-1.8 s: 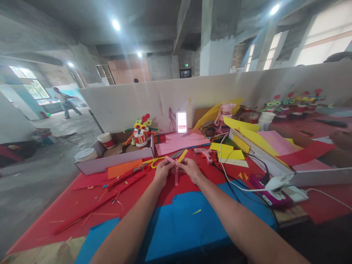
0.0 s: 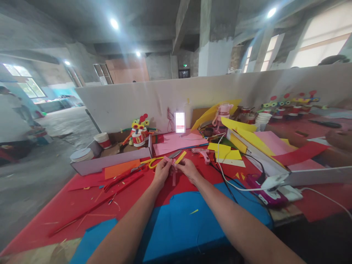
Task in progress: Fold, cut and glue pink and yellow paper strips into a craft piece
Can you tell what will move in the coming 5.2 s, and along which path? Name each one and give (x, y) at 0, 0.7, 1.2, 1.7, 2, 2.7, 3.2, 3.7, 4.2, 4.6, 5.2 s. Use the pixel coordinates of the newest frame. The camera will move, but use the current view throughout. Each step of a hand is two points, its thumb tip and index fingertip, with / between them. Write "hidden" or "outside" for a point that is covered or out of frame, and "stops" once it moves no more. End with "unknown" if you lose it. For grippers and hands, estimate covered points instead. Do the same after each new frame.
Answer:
pink and yellow folded paper strips: (175, 163) (174, 163) (176, 163) (187, 155) (185, 156) (183, 158) (182, 158) (177, 159) (175, 160) (174, 160) (173, 162)
left hand: (174, 159)/(173, 165) (177, 161)/(173, 165) (170, 158)/(169, 163) (163, 165)/(166, 166) (165, 163)/(169, 165) (170, 167)/(173, 167) (169, 166)/(175, 165) (177, 161)/(175, 164) stops
right hand: (171, 164)/(174, 164) (172, 165)/(174, 164) (172, 166)/(174, 165) (184, 155)/(187, 157) (181, 157)/(185, 158) (180, 158)/(183, 159) (179, 158)/(182, 160) (175, 160)/(176, 161) stops

